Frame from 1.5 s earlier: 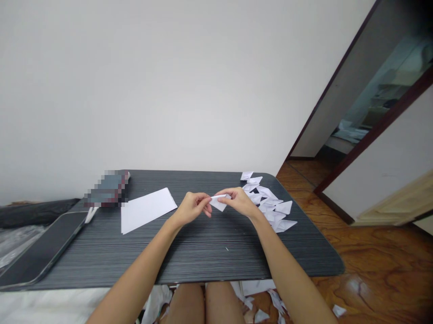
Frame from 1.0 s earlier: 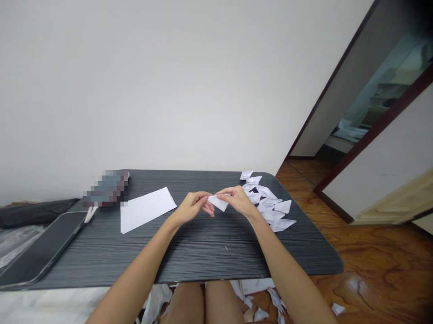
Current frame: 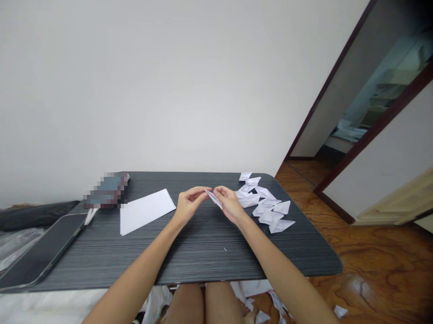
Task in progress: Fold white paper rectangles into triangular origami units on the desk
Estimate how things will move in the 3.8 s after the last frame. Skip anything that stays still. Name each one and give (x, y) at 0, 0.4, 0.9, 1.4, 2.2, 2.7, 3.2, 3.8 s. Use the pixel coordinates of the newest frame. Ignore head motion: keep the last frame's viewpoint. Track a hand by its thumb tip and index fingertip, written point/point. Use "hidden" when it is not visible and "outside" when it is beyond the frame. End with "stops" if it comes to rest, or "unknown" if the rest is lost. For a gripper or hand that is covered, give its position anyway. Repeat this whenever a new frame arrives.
folded white paper: (215, 200) (212, 200) (209, 199) (207, 211) (215, 211) (209, 207) stops
left hand: (208, 194)/(212, 192) (207, 192)/(206, 191) (205, 191)/(203, 192) (208, 198)/(206, 195) (211, 215)/(211, 213) (210, 215)/(209, 211) unknown
right hand: (213, 191)/(215, 193) (210, 194)/(212, 194) (208, 194)/(209, 196) (207, 202)/(209, 198) (216, 219)/(209, 208) (213, 210)/(207, 211) (213, 209)/(207, 210) (216, 206)/(213, 209)

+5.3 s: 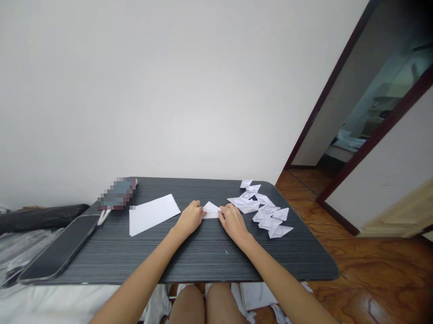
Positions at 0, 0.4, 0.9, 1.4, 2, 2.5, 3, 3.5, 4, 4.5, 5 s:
folded white paper: (211, 211) (209, 212) (210, 207) (209, 209) (208, 209) (210, 211) (210, 205) (212, 199) (213, 195) (213, 200) (213, 200)
left hand: (206, 213)/(202, 217) (203, 212)/(204, 207) (205, 208)/(204, 210) (202, 210)/(203, 211) (200, 215)/(205, 218) (203, 214)/(204, 209) (204, 206)/(204, 200) (204, 201)/(204, 201) (201, 199)/(204, 197) (203, 203)/(205, 199) (204, 204)/(208, 197)
right hand: (220, 213)/(218, 215) (213, 212)/(214, 207) (217, 207)/(214, 209) (216, 209)/(210, 207) (219, 220)/(212, 214) (215, 212)/(215, 207) (214, 208)/(214, 208) (217, 203)/(216, 199) (225, 193)/(223, 189) (223, 198)/(222, 196) (224, 200)/(221, 198)

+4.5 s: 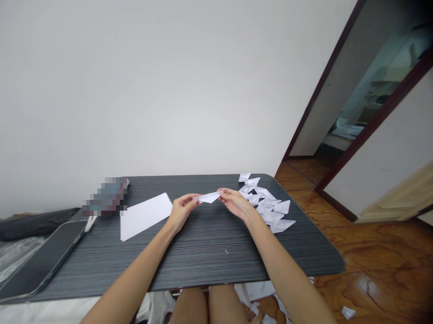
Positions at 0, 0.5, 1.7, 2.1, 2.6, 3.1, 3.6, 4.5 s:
left hand: (198, 200)/(201, 196) (199, 202)/(203, 193) (198, 202)/(199, 200) (194, 198)/(195, 195) (193, 196)/(192, 196) (193, 195)/(193, 195) (198, 201)/(197, 203) (206, 206)/(201, 192)
right hand: (219, 194)/(219, 192) (221, 196)/(218, 194) (219, 198)/(214, 196) (218, 192)/(216, 191) (215, 191)/(218, 193) (217, 191)/(222, 196) (215, 198)/(216, 200) (205, 203)/(202, 197)

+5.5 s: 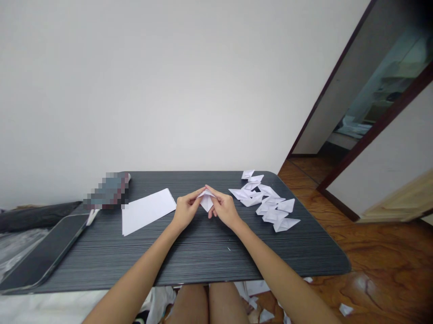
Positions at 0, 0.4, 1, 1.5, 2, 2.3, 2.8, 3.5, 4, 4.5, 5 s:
folded white paper: (206, 200) (206, 202) (207, 196) (212, 200) (211, 196) (212, 202) (213, 209) stops
left hand: (203, 197)/(205, 188) (199, 198)/(204, 196) (211, 205)/(210, 208) (208, 203)/(206, 212) (208, 204)/(200, 183) (203, 210)/(212, 202) (208, 212)/(214, 209) (203, 204)/(204, 207) (203, 203)/(201, 205) (204, 203)/(203, 204) (209, 204)/(210, 201)
right hand: (210, 197)/(205, 187) (213, 199)/(204, 195) (211, 197)/(209, 196) (214, 191)/(213, 200) (212, 200)/(208, 196) (212, 205)/(213, 207) (217, 217)/(213, 209) (217, 204)/(215, 207) (216, 206)/(217, 206) (211, 207)/(212, 201) (211, 205)/(210, 203)

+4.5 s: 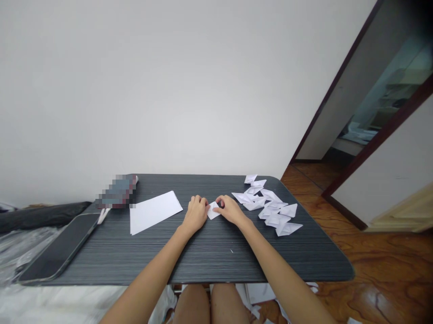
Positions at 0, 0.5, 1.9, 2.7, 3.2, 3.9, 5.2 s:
left hand: (208, 206)/(207, 206) (213, 207)/(214, 204) (212, 202)/(215, 207) (208, 212)/(211, 212) (207, 208)/(209, 211) (210, 212)/(208, 212) (214, 211)/(214, 212)
right hand: (215, 210)/(216, 204) (215, 207)/(214, 206) (219, 201)/(220, 211) (218, 212)/(213, 212) (217, 209)/(216, 212) (218, 208)/(218, 210) (220, 215)/(218, 209)

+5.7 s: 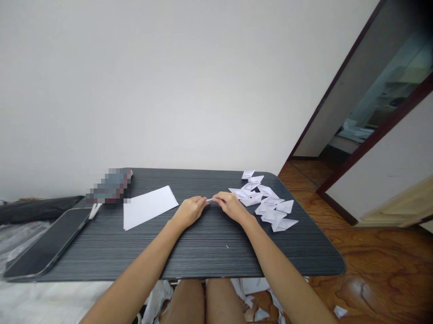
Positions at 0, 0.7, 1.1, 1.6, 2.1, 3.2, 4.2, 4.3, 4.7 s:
folded white paper: (210, 201) (213, 192) (211, 193) (210, 197) (208, 198) (208, 199) (209, 204) stops
left hand: (208, 204)/(208, 205) (209, 198)/(212, 191) (210, 200)/(214, 195) (210, 199)/(212, 191) (204, 198)/(209, 191) (213, 204)/(213, 210) (207, 199)/(208, 202) stops
right hand: (216, 199)/(211, 201) (210, 195)/(211, 188) (209, 194)/(207, 187) (211, 195)/(208, 187) (212, 197)/(207, 189) (209, 196)/(207, 196) (210, 198)/(206, 203) stops

